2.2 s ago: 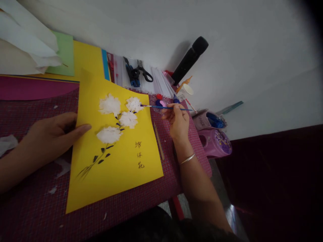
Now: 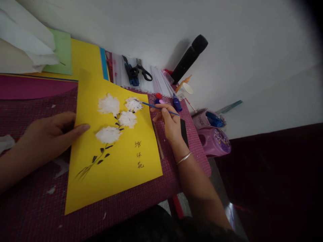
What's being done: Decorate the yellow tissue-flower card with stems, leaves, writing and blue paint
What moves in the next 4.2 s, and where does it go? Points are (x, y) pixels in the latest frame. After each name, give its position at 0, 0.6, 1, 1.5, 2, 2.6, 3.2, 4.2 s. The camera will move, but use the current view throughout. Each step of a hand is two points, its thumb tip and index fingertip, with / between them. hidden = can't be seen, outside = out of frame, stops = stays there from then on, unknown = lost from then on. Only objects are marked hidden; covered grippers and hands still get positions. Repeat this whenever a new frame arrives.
thin blue paintbrush: (157, 108) (154, 109) (154, 110) (154, 110) (157, 111) (152, 113) (153, 111) (145, 112)
right hand: (164, 107)/(157, 107) (159, 109)/(154, 109) (157, 111)/(152, 110) (158, 110)/(153, 111) (160, 109)/(155, 112) (157, 110)/(152, 113) (160, 108)/(154, 111) (151, 114)/(145, 111)

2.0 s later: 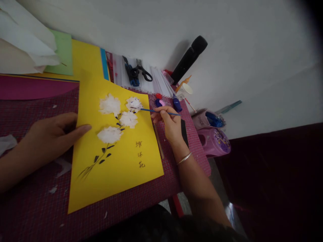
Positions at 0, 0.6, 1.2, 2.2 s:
thin blue paintbrush: (157, 112) (153, 113) (153, 111) (146, 112)
right hand: (161, 109)/(156, 112) (157, 110)/(152, 113) (161, 109)/(154, 111) (152, 114)/(146, 111)

